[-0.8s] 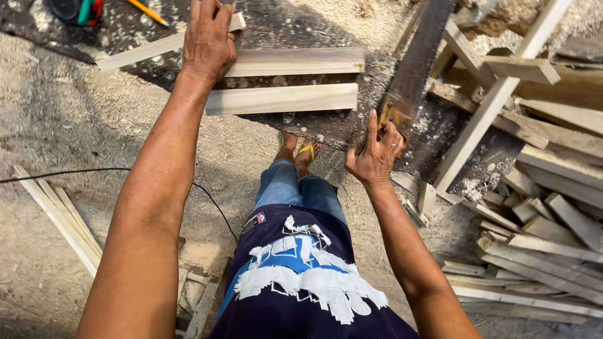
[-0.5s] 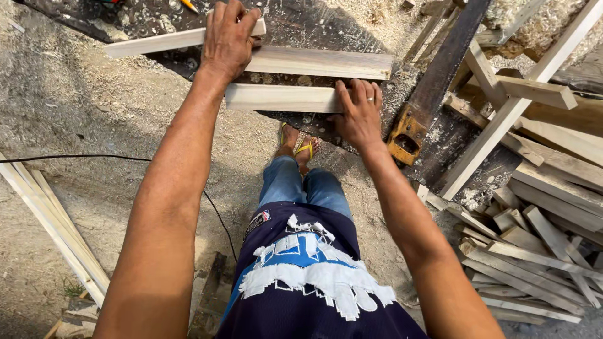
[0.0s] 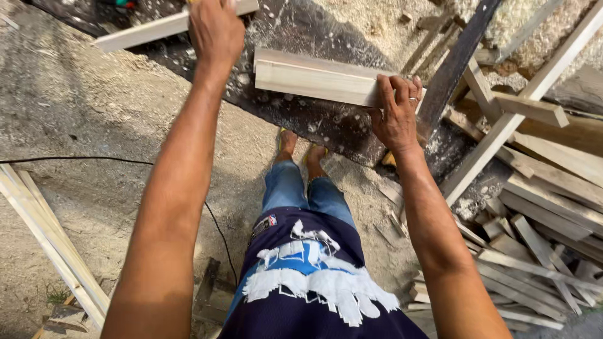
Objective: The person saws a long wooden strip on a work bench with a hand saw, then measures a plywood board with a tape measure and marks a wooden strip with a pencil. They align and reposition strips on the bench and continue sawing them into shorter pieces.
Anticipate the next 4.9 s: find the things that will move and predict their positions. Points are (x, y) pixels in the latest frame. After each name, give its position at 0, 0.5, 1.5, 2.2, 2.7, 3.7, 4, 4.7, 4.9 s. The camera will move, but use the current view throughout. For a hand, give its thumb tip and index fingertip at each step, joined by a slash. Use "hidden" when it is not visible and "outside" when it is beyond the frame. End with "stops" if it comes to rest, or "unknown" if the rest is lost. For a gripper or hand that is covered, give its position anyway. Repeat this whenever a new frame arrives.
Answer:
wide pale wooden strip: (334, 87) (329, 77) (313, 100) (315, 107) (314, 109) (329, 76) (331, 77) (326, 76) (327, 74)
wide wooden strip with dark streak: (325, 64) (325, 64) (325, 64) (317, 98) (316, 97) (331, 64) (333, 66) (328, 65) (328, 64)
left hand: (235, 0)/(229, 8) (249, 71)/(255, 39) (264, 97)/(240, 66) (273, 83)/(239, 64) (247, 99)/(250, 68) (276, 48)/(264, 51) (273, 48)/(260, 52) (269, 48)/(255, 48) (269, 52)/(256, 53)
right hand: (372, 108)/(381, 77) (379, 106)/(402, 70) (375, 105)/(403, 84) (373, 133)/(388, 102) (372, 125)/(378, 100) (386, 92)/(398, 66) (386, 90)/(397, 65) (380, 93)/(398, 57) (389, 107)/(423, 80)

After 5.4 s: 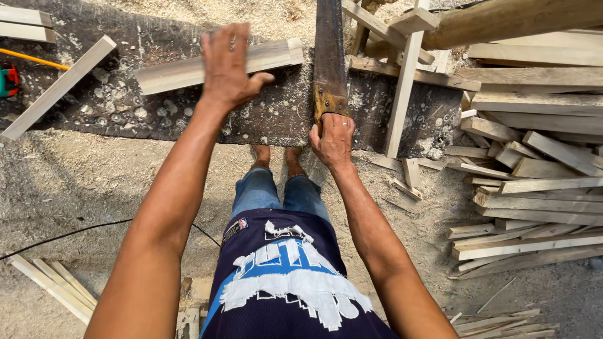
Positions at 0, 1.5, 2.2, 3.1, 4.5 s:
hand saw with yellow handle: (330, 61) (314, 114) (303, 81) (308, 100) (306, 105)
left hand: (272, 76)/(243, 23) (276, 75)/(269, 47) (274, 77)/(272, 47) (276, 78)/(275, 45) (278, 79)/(274, 50)
right hand: (314, 128)/(322, 121) (335, 184)/(336, 176) (334, 155)/(335, 132) (339, 175)/(342, 151) (333, 186)/(340, 160)

